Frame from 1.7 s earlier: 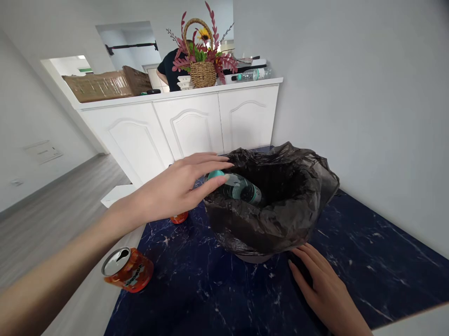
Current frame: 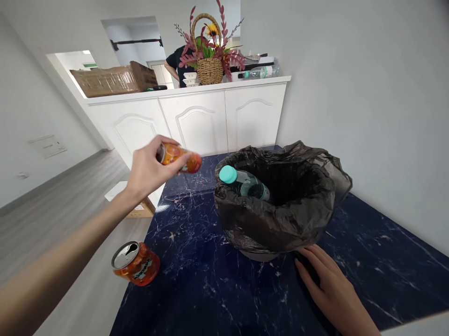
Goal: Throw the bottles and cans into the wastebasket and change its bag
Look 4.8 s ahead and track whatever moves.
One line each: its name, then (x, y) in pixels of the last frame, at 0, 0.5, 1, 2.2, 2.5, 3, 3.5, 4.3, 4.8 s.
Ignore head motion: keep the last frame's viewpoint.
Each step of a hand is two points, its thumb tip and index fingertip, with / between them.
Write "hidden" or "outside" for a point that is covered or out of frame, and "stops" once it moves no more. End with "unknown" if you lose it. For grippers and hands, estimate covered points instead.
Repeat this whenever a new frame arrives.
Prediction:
orange soda can: (180, 159) (279, 171) (283, 199) stops
orange soda can: (137, 263) (137, 263) (137, 263) (158, 253) (163, 250) (168, 247) (168, 152) (269, 176) (269, 176)
left hand: (192, 155)/(178, 149) (313, 185)/(300, 138) (188, 170)/(175, 120) (170, 245)/(161, 243) (176, 241)/(165, 240) (175, 235)/(168, 233) (191, 122)/(186, 116) (244, 134)/(242, 136) (214, 185)/(220, 198)
right hand: (297, 265)/(293, 248) (297, 264)/(292, 247) (297, 265)/(291, 248) (299, 265)/(294, 250) (299, 265)/(295, 250) (299, 265)/(293, 250) (298, 264)/(292, 248) (297, 263)/(288, 248) (324, 226)/(310, 217)

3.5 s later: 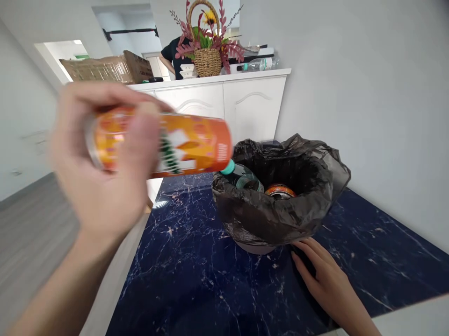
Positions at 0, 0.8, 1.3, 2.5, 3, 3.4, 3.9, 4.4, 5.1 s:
orange soda can: (161, 143) (267, 169) (267, 169) hidden hidden hidden hidden hidden hidden
filled black trash bag: (278, 193) (278, 193) (278, 193) (278, 147) (287, 165) (275, 187) (264, 193) (271, 178) (267, 155)
left hand: (183, 105)/(179, 102) (241, 123)/(239, 127) (211, 179)/(217, 192) (167, 87)/(140, 63) (143, 137)/(115, 127) (153, 178)/(130, 175) (170, 199)/(188, 201) (205, 142)/(218, 143) (197, 107)/(190, 102)
right hand: (294, 256)/(288, 241) (293, 255)/(285, 241) (320, 219)/(307, 211) (442, 81)/outside outside (418, 203)/(418, 204) (335, 220)/(333, 223) (332, 165)/(314, 154) (332, 92)/(346, 93)

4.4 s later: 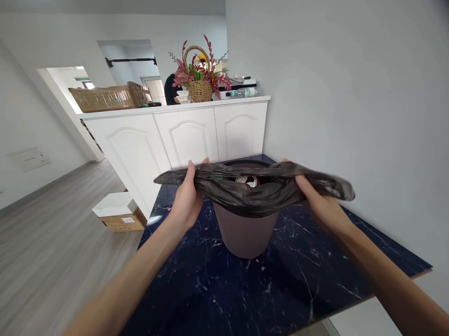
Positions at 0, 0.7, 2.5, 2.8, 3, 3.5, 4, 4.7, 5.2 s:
filled black trash bag: (250, 188) (246, 170) (91, 180) outside outside (171, 300) (173, 282) (180, 261) (183, 285)
left hand: (199, 161)/(210, 161) (193, 134)/(188, 132) unknown
right hand: (295, 176)/(285, 168) (291, 124)/(299, 125) unknown

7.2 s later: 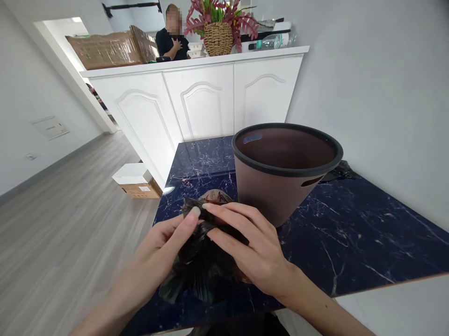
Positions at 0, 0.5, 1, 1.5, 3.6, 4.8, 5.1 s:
filled black trash bag: (203, 250) (209, 245) (212, 244) (213, 245) (411, 205) (383, 181) (383, 181)
right hand: (220, 236)/(202, 233) (244, 246)/(228, 250) (264, 255)/(245, 256) (253, 266)/(244, 248) (447, 182)/outside (363, 195)/(364, 188) (308, 204)/(302, 203)

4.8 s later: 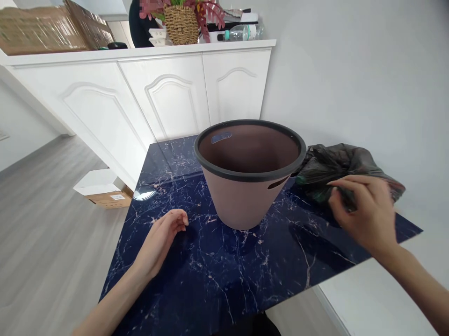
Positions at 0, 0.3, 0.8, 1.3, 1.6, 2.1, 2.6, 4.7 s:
mauve wastebasket with dark rim: (248, 174) (248, 174) (249, 174) (229, 172) (217, 170) stops
folded black trash bag: (305, 174) (305, 174) (305, 174) (305, 174) (305, 174) (305, 174) (305, 174) (255, 238)
left hand: (183, 210)/(187, 219) (195, 199)/(197, 205) (196, 202)/(199, 209) (199, 204)/(200, 213) (197, 202)/(197, 212) (196, 202)/(198, 212) (196, 202)/(201, 211) (231, 246)/(225, 235)
right hand: (329, 190)/(329, 183) (282, 203)/(277, 202) (260, 184)/(257, 178) unknown

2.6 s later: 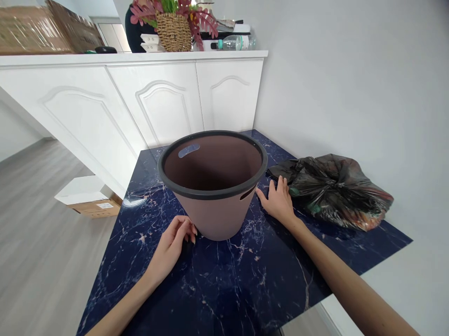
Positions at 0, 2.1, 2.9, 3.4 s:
folded black trash bag: (281, 172) (251, 249) (260, 265) (262, 283)
left hand: (190, 218)/(195, 228) (228, 270)/(221, 256) (225, 297)/(242, 283) (224, 317)/(243, 328)
right hand: (257, 189)/(269, 180) outside/(233, 312) (272, 325)/(263, 322) (296, 303)/(281, 269)

